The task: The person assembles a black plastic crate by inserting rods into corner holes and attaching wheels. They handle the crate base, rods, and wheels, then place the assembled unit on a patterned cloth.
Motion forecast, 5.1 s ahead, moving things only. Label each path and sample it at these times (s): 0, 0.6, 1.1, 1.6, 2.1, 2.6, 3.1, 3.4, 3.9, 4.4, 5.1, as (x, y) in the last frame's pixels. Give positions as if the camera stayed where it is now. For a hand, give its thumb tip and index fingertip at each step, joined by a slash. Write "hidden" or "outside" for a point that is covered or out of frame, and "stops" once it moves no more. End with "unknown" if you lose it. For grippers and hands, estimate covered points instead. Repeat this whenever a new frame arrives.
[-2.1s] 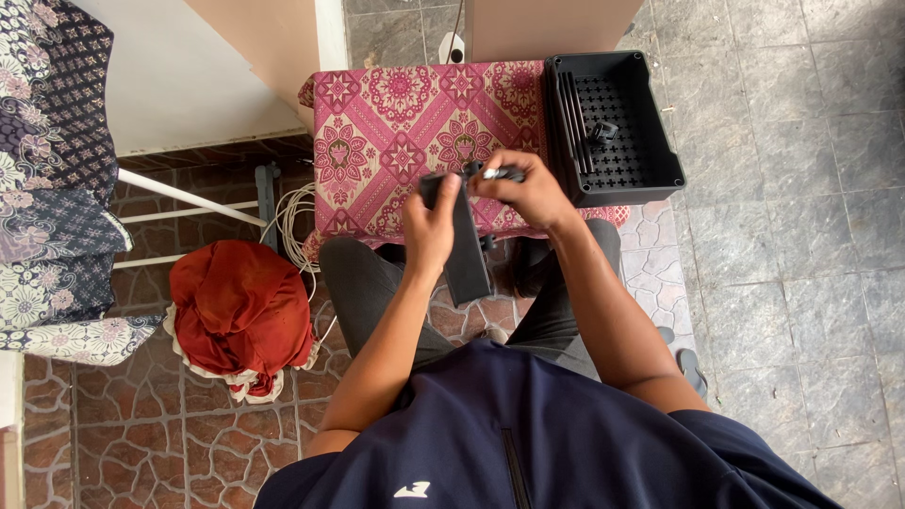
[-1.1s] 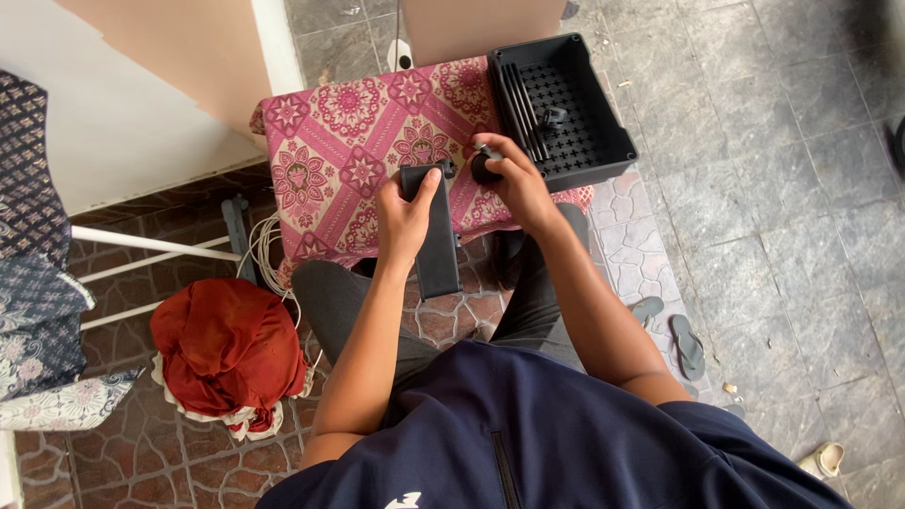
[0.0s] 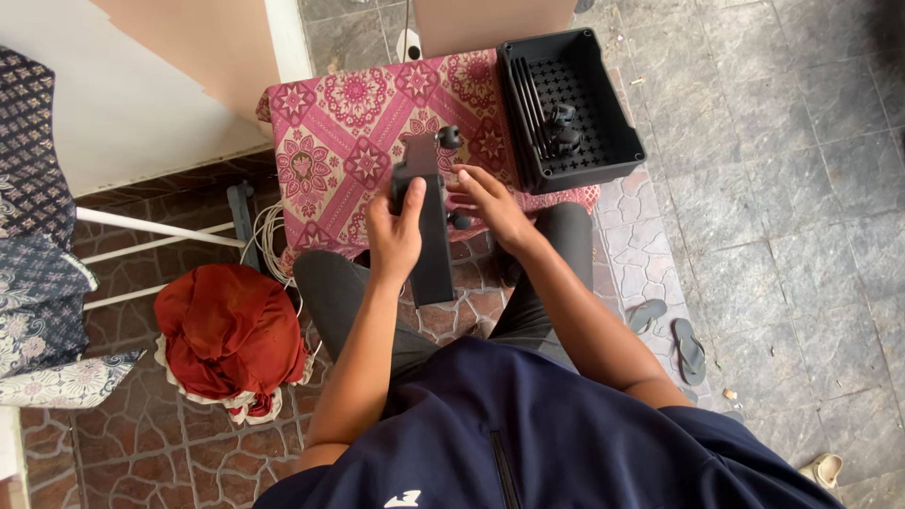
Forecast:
black perforated plastic tray: (426, 223) (425, 172) (423, 186) (412, 163) (407, 140) (404, 144) (397, 143) (409, 144) (426, 142) (421, 143) (417, 144)
black caster wheel: (450, 137) (430, 92) (425, 102) (438, 97) (454, 154) (448, 187) (442, 184) (455, 186) (477, 194) stops
black caster wheel: (460, 219) (437, 141) (437, 138) (427, 72) (430, 69) (436, 86) (423, 69) (438, 75) (454, 78) (449, 79) (447, 80)
left hand: (417, 185)/(422, 202) (449, 258)/(452, 261) (408, 165)/(413, 183) (394, 133)/(403, 149) (402, 187)/(396, 167) (409, 163)/(418, 182) (395, 163)/(409, 189) (418, 163)/(419, 168) (451, 160)/(440, 168) (446, 161)/(437, 166) (443, 161)/(436, 170)
right hand: (463, 178)/(452, 171) (423, 203)/(443, 158) (429, 214)/(439, 178) (431, 224)/(439, 183) (469, 165)/(452, 145) (430, 183)/(436, 182) (429, 195)/(432, 181) (436, 196)/(446, 185) (465, 195)/(463, 196) stops

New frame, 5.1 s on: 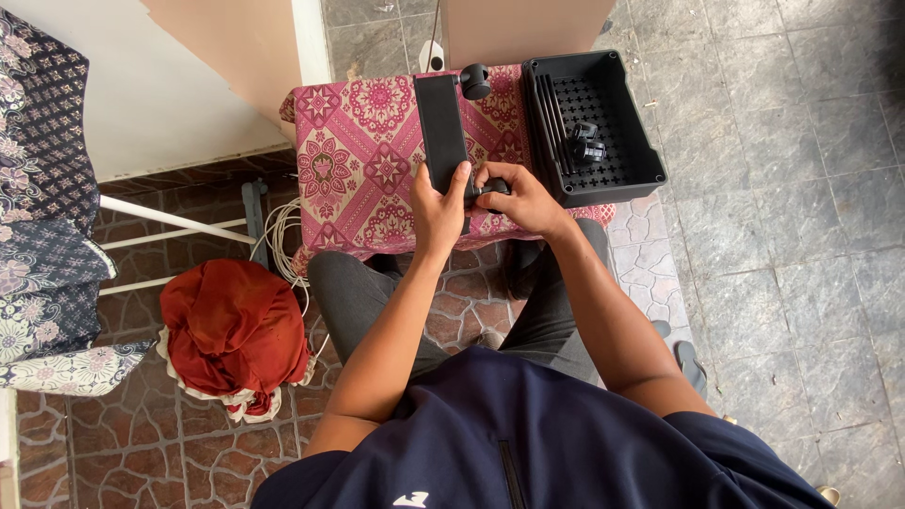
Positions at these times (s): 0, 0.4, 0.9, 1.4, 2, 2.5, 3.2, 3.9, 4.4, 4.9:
black perforated plastic tray: (441, 144) (438, 145) (428, 146) (437, 144) (435, 144) (444, 149) (427, 182) (434, 182) (429, 182) (427, 182)
black caster wheel: (495, 194) (492, 195) (484, 203) (598, 153) (597, 152) (594, 133) stops
black caster wheel: (475, 82) (472, 83) (461, 77) (475, 75) (473, 77) (481, 86) (469, 167) (478, 202) (477, 201) (467, 197)
left hand: (466, 162)/(457, 171) (463, 162)/(454, 169) (449, 158)/(439, 165) (459, 157)/(446, 165) (456, 158)/(444, 162) (468, 175)/(454, 174) (420, 167)/(432, 178) (444, 187)/(451, 212) (443, 185)/(448, 214) (431, 183)/(438, 212)
right hand: (479, 202)/(480, 196) (478, 202)/(478, 197) (469, 201)/(469, 200) (579, 150)/(591, 141) (600, 158)/(605, 136) (498, 117)/(511, 88) (458, 165)/(462, 158) (461, 206)/(467, 204) (465, 205)/(465, 205) (450, 204)/(456, 204)

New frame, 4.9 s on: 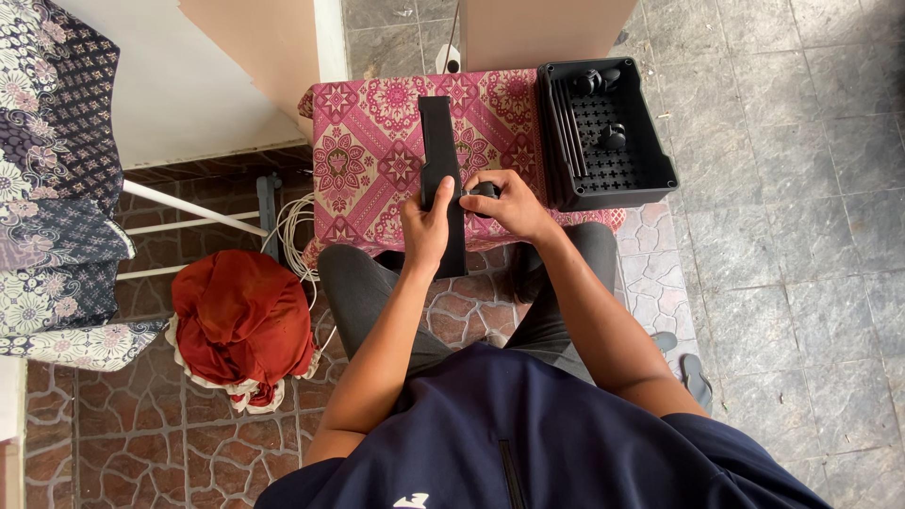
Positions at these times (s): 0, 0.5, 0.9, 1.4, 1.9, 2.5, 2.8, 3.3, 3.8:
black perforated plastic tray: (441, 181) (441, 181) (440, 180) (439, 184) (439, 183) (445, 185) (446, 182) (457, 184) (466, 183)
black caster wheel: (484, 195) (483, 195) (482, 194) (483, 196) (484, 194) (544, 164) (599, 156) (610, 153) (610, 153)
left hand: (445, 182)/(450, 212) (444, 181)/(449, 209) (443, 183)/(447, 214) (444, 184)/(448, 214) (441, 183)/(447, 214) (444, 186)/(441, 218) (448, 186)/(449, 215) (472, 202)/(476, 216) (457, 223)/(439, 205)
right hand: (463, 204)/(468, 204) (460, 206)/(466, 203) (459, 206)/(465, 204) (463, 212)/(470, 207) (462, 205)/(468, 205) (541, 152)/(545, 147) (593, 163)/(608, 140) (498, 183)/(506, 164) (508, 208)/(496, 187)

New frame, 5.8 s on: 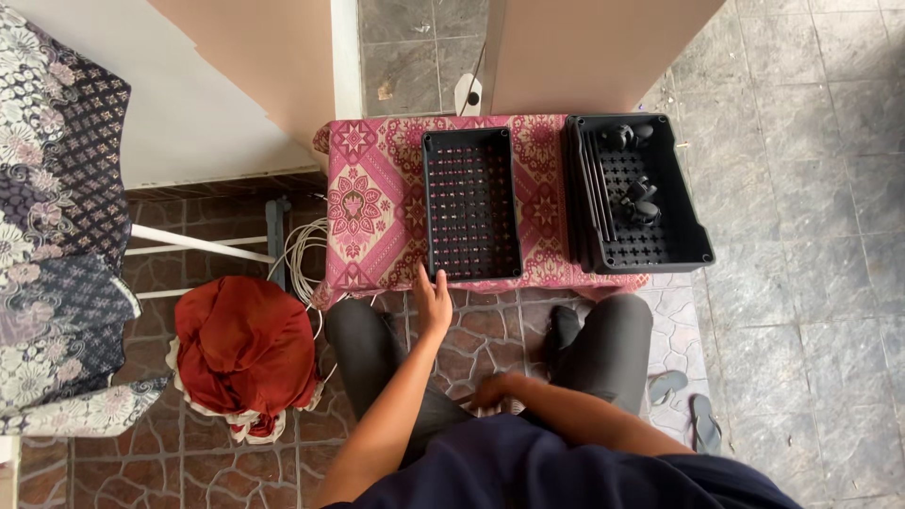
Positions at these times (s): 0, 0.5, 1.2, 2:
black perforated plastic tray: (471, 205) (465, 211) (470, 225) (472, 236)
left hand: (442, 268)/(419, 254) (428, 255)/(418, 248) (442, 280)/(433, 265) (440, 269)/(428, 273)
right hand: (472, 412)/(468, 407) (475, 379)/(477, 374) (498, 275)/(516, 250) (503, 273)/(520, 262)

